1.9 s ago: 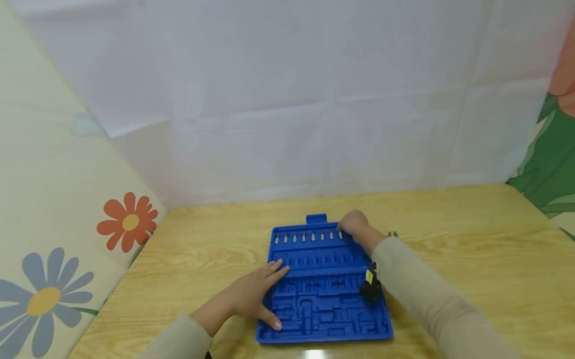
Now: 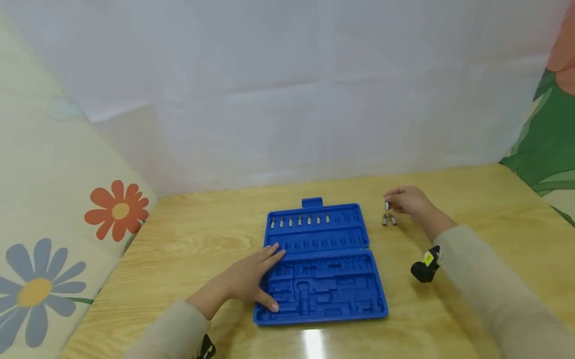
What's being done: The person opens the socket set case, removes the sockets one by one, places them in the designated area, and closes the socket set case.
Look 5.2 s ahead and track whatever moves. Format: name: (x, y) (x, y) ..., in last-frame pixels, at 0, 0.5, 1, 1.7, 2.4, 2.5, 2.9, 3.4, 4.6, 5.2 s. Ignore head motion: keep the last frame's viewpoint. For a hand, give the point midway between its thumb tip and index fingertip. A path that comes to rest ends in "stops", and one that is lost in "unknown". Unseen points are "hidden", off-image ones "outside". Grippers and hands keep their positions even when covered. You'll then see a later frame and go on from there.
small silver bit socket: (386, 204) (402, 215) stops
right hand: (365, 196) (379, 206) (378, 212) (378, 213) (378, 211) (380, 209) (371, 200) (332, 204) (309, 216) (309, 213)

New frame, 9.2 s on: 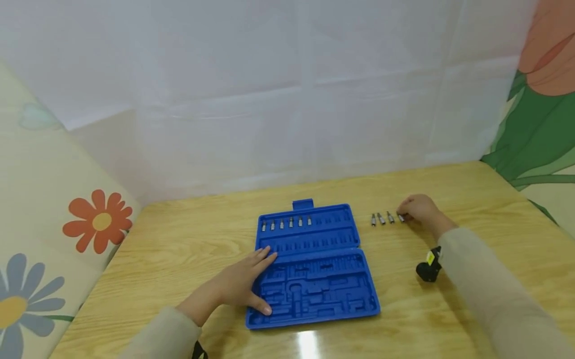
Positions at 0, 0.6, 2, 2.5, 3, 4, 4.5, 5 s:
small silver bit socket: (309, 221) (309, 221) (310, 221) (310, 223) (309, 221) (315, 215) (350, 205) (400, 202)
right hand: (379, 210) (365, 197) (293, 219) (291, 221) (289, 216) (295, 210) (330, 199) (376, 197)

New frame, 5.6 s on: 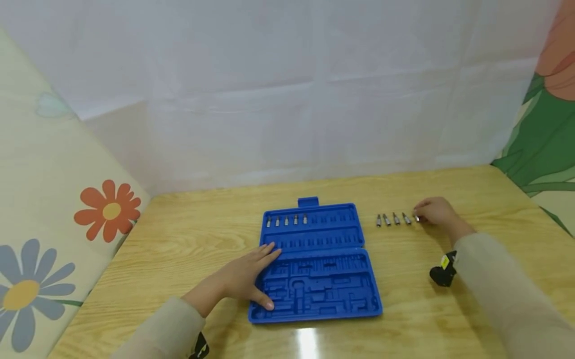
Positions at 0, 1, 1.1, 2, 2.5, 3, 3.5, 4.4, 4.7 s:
right hand: (393, 211) (395, 213) (395, 211) (333, 203) (300, 207) (287, 211) stops

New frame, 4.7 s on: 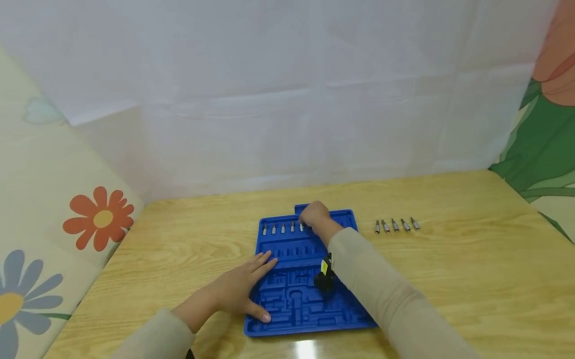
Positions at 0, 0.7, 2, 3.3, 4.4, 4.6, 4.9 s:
small silver bit socket: (301, 226) (302, 226) (375, 213) hidden (422, 223) stops
right hand: (282, 219) (281, 218) (354, 206) unknown

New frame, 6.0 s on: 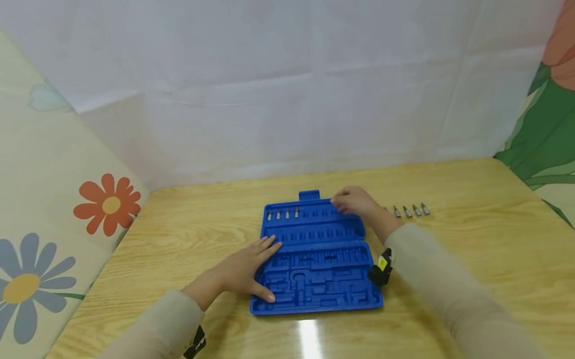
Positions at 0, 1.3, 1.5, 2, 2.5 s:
right hand: (314, 200) (281, 211) (282, 211) (280, 208) (277, 204)

